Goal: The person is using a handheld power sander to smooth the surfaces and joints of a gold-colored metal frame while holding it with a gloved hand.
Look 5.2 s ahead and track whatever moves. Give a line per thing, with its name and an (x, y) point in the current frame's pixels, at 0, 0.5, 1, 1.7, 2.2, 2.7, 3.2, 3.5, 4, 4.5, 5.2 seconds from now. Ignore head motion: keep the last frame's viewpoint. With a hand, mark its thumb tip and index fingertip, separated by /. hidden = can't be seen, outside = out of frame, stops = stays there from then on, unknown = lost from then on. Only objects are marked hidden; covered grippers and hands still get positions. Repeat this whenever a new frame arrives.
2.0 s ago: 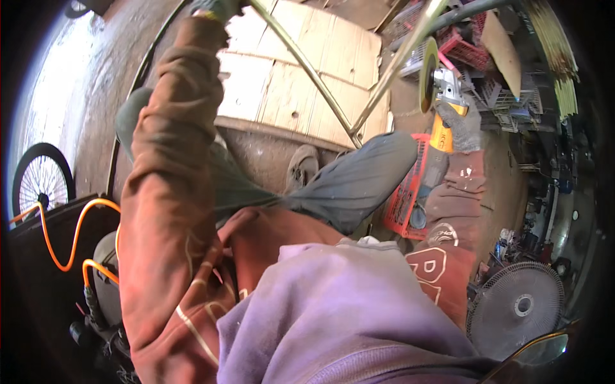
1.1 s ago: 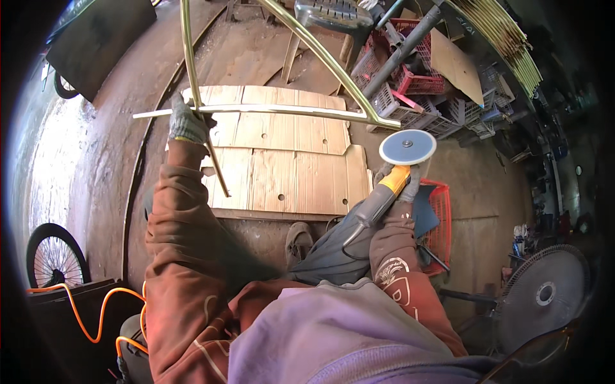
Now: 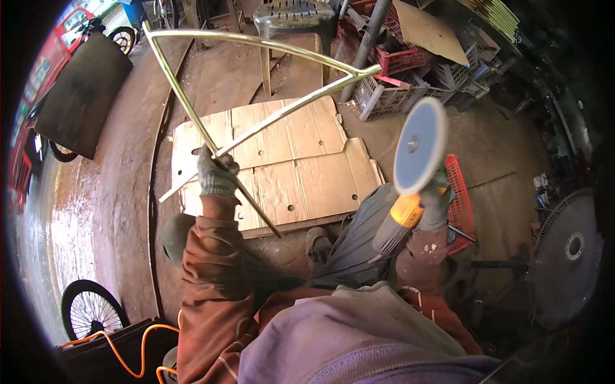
gold metal tube frame: (269, 121) (253, 131) (243, 153) (253, 140) (255, 146) (254, 149) (273, 126) (277, 128) (284, 130) stops
yellow power sander with disc: (411, 192) (301, 184) (293, 169) (316, 138) (318, 144) (315, 154) (401, 190) (402, 190) (412, 197) (406, 199) (407, 199)
left hand: (203, 143)/(215, 149) (214, 171)/(232, 162) (219, 168)/(233, 160) (217, 167)/(224, 170) (217, 167)/(226, 167) (218, 165)/(231, 167) (228, 160)/(234, 164) (230, 160)/(235, 165) (239, 157)/(248, 156) (240, 157)/(246, 164) (240, 158)/(247, 165)
right hand: (410, 180)/(414, 159) (304, 207)/(320, 160) (298, 188)/(310, 145) (316, 165)/(334, 117) (319, 168)/(335, 124) (315, 177)/(332, 133) (400, 176)/(405, 161) (417, 170)/(397, 165) (433, 182)/(413, 171) (431, 194)/(415, 180) (419, 187)/(412, 172)

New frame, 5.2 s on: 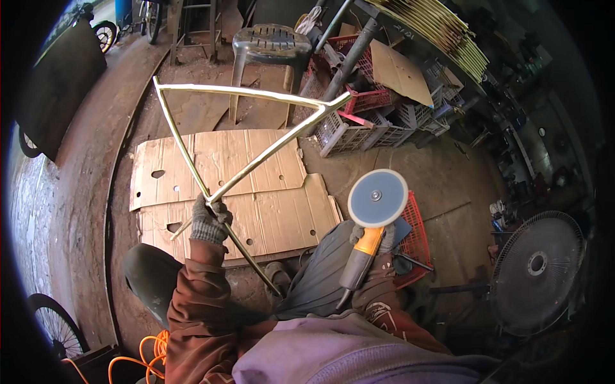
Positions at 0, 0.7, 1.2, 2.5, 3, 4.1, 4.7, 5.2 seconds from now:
gold metal tube frame: (255, 164) (257, 176) (255, 184) (258, 216) (259, 221) (255, 223) (267, 219) (268, 219)
yellow power sander with disc: (370, 236) (350, 210) (350, 193) (351, 243) (349, 251) (347, 247) (366, 241) (353, 249)
left hand: (205, 189)/(211, 196) (210, 196)/(220, 199) (211, 198)/(220, 202) (226, 212)/(230, 220) (225, 218)/(231, 222) stops
right hand: (382, 224)/(375, 210) (349, 234)/(373, 195) (345, 219)/(374, 179) (346, 261)/(373, 231) (343, 268)/(371, 240) (340, 268)/(369, 238) (352, 261)/(382, 235) (350, 269)/(373, 236)

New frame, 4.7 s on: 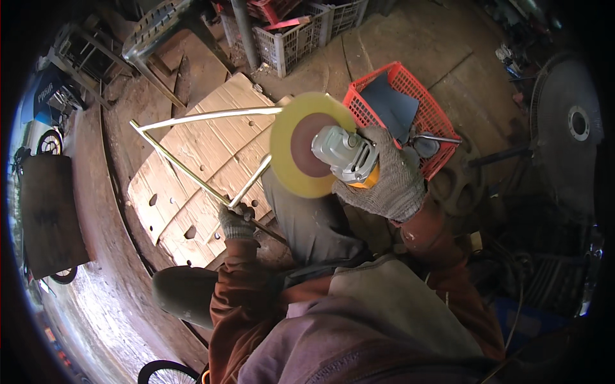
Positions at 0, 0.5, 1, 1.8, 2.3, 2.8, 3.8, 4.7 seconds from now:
yellow power sander with disc: (342, 155) (334, 170) (343, 159) (341, 157) (350, 159) (342, 159) (340, 159) (337, 157)
left hand: (220, 199)/(228, 196) (218, 199)/(225, 199) (213, 196)/(226, 199) (208, 194)/(222, 197) (205, 194)/(219, 198) (199, 197)/(211, 204) stops
right hand: (338, 186)/(359, 138) (344, 195)/(349, 144) (363, 182)/(354, 132) (364, 179)/(350, 130) (368, 181)/(358, 136) (360, 184)/(352, 136) (356, 183)/(349, 136) (354, 184)/(348, 135)

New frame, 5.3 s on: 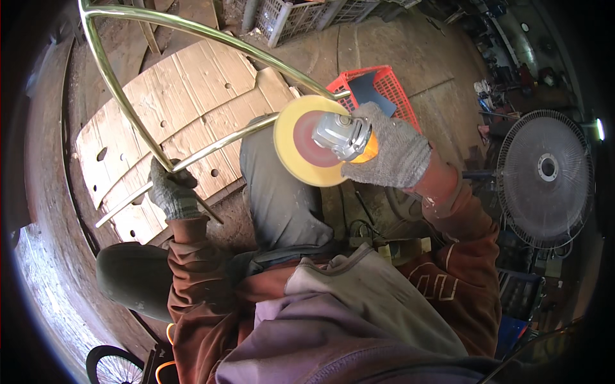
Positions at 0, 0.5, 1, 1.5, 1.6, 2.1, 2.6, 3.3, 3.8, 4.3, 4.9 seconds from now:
right hand: (348, 170)/(357, 118) (352, 173)/(361, 124) (355, 171)/(366, 124) (353, 171)/(362, 124) (356, 175)/(364, 128) (346, 169)/(352, 120) (349, 173)/(356, 126) (352, 167)/(357, 120) (352, 166)/(358, 115) (355, 160)/(361, 111) (358, 175)/(365, 130)

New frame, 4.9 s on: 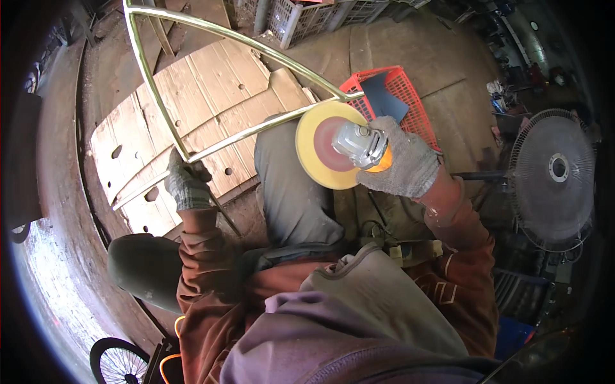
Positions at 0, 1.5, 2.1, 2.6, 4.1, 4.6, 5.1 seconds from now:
gold metal tube frame: (238, 136) (213, 124) (224, 111) (233, 137) (300, 183) (309, 189) (236, 135)
yellow power sander with disc: (357, 146) (413, 177) (404, 180) (360, 183) (350, 170) stops
left hand: (172, 147)/(186, 157) (124, 90)/(154, 82) (121, 106)/(142, 92) (110, 136)/(129, 124) (200, 219)/(186, 162) (207, 221)/(219, 189) (124, 124)/(142, 128)
right hand: (367, 175)/(374, 130) (404, 193)/(415, 166) (398, 207)/(409, 166) (369, 209)/(372, 167) (366, 202)/(365, 157) (365, 202)/(367, 158) (364, 195)/(366, 153)

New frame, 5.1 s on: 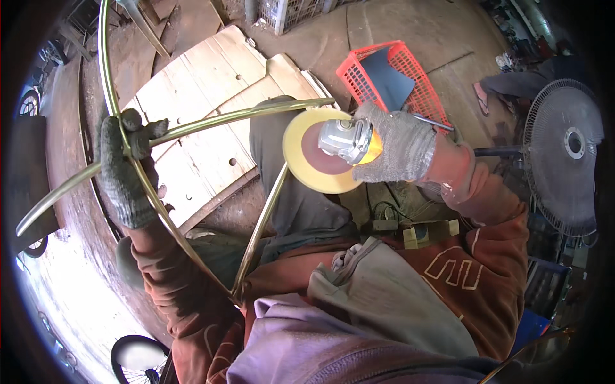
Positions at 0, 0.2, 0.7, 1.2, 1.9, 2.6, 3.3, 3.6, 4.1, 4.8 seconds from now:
gold metal tube frame: (216, 120) (216, 120) (219, 118) (220, 118) (217, 119) (222, 118) (222, 119) (219, 119) (226, 86) (230, 95)
yellow power sander with disc: (344, 143) (343, 141) (352, 137) (350, 140) (342, 141) (348, 142) (358, 133) (367, 128) (399, 147) (384, 151)
left hand: (110, 125)/(126, 126) (119, 118)/(130, 122) (124, 118)/(136, 109) (126, 120)/(137, 106) (127, 120)/(138, 117) (127, 123)/(137, 108) (128, 121)/(139, 103) (129, 119)/(141, 104) (158, 45)/(166, 46) (158, 66)/(169, 65)
right hand: (363, 171)/(362, 126) (363, 168)/(361, 121) (369, 165)/(367, 119) (367, 167)/(365, 121) (358, 170)/(355, 115) (361, 172)/(361, 126) (374, 160)/(372, 117) (384, 156)/(380, 111) (415, 174)/(410, 127) (407, 175)/(393, 126)

